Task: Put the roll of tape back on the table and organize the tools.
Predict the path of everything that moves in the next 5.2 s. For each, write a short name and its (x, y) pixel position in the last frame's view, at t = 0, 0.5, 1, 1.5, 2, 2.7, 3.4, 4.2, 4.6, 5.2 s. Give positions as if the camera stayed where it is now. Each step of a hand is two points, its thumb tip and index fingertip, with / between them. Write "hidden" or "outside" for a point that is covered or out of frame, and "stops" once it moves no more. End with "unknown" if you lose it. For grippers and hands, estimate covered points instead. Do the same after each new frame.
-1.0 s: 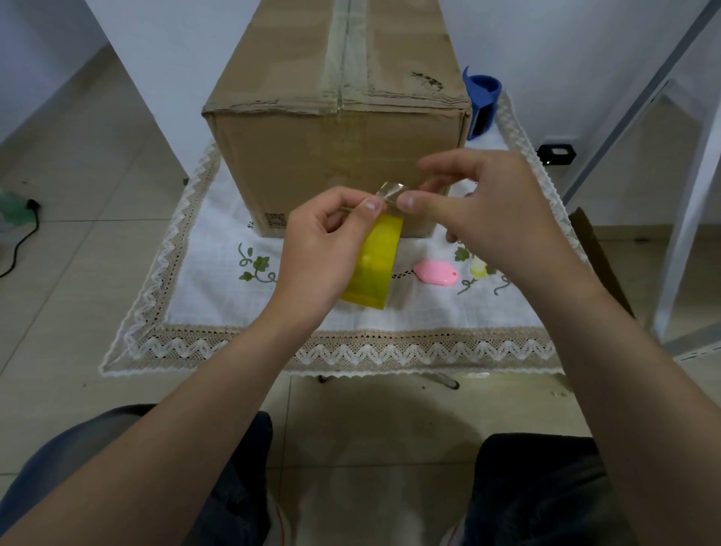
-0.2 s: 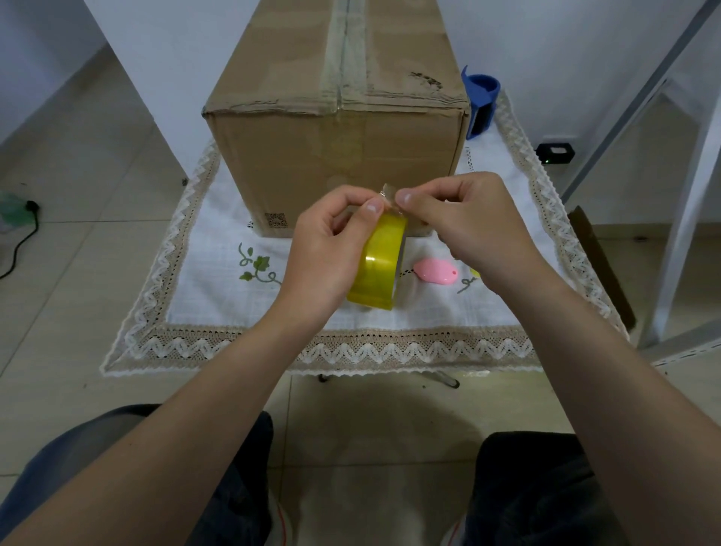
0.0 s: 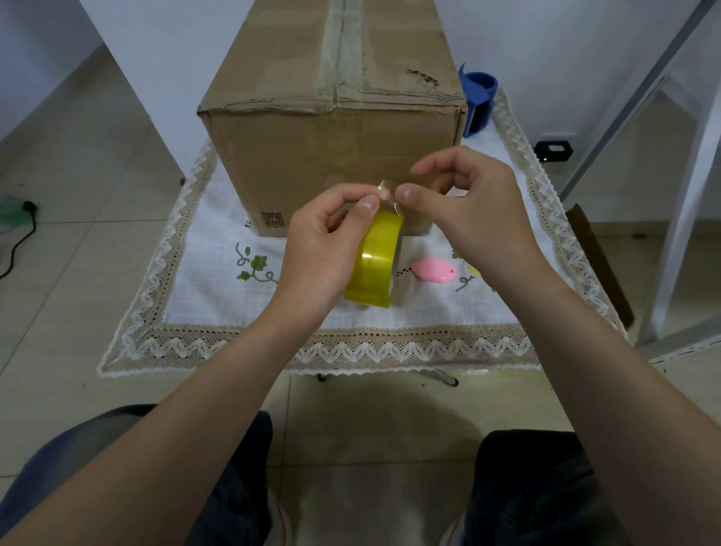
yellow tape roll: (375, 256) (373, 255) (375, 257) (389, 253) (389, 243) (387, 248) (389, 252) (387, 237) (407, 244) (530, 211)
left hand: (370, 200)/(387, 195) (371, 203)/(382, 182) (374, 207)/(388, 196) (383, 213)/(390, 199) (389, 225)/(382, 190) (384, 238)/(380, 193) (387, 243)/(382, 199) (380, 224)/(384, 235) (374, 208)/(391, 243) (400, 205)/(417, 240)
right hand: (402, 189)/(410, 180) (392, 200)/(389, 193) (393, 205)/(384, 209) (399, 193)/(400, 210) (402, 195)/(406, 195) (395, 209)/(387, 211) (395, 212)/(392, 220) (387, 210)/(388, 234) (408, 219)/(411, 240) (517, 223)/(538, 227)

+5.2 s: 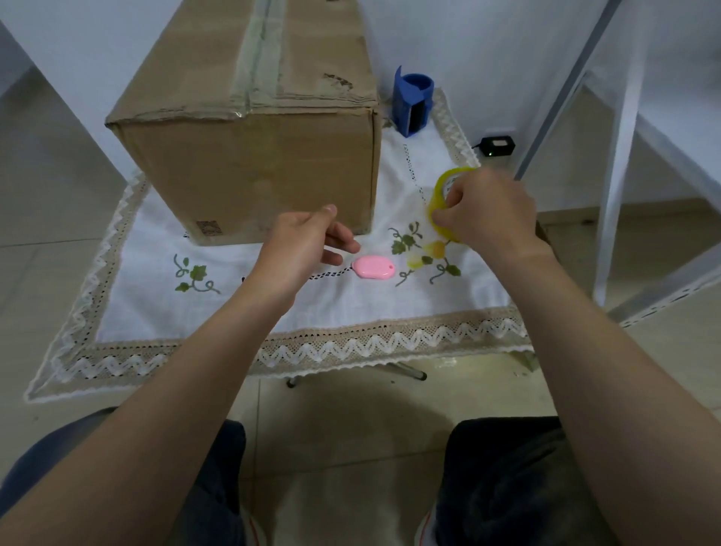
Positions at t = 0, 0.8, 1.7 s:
small pink oval cutter: (373, 267) (407, 238) (396, 217)
left hand: (329, 206)/(348, 239) (367, 243)/(378, 272) (353, 236)/(363, 263)
right hand: (449, 216)/(466, 219) (397, 249)/(427, 258) (396, 202)/(410, 214)

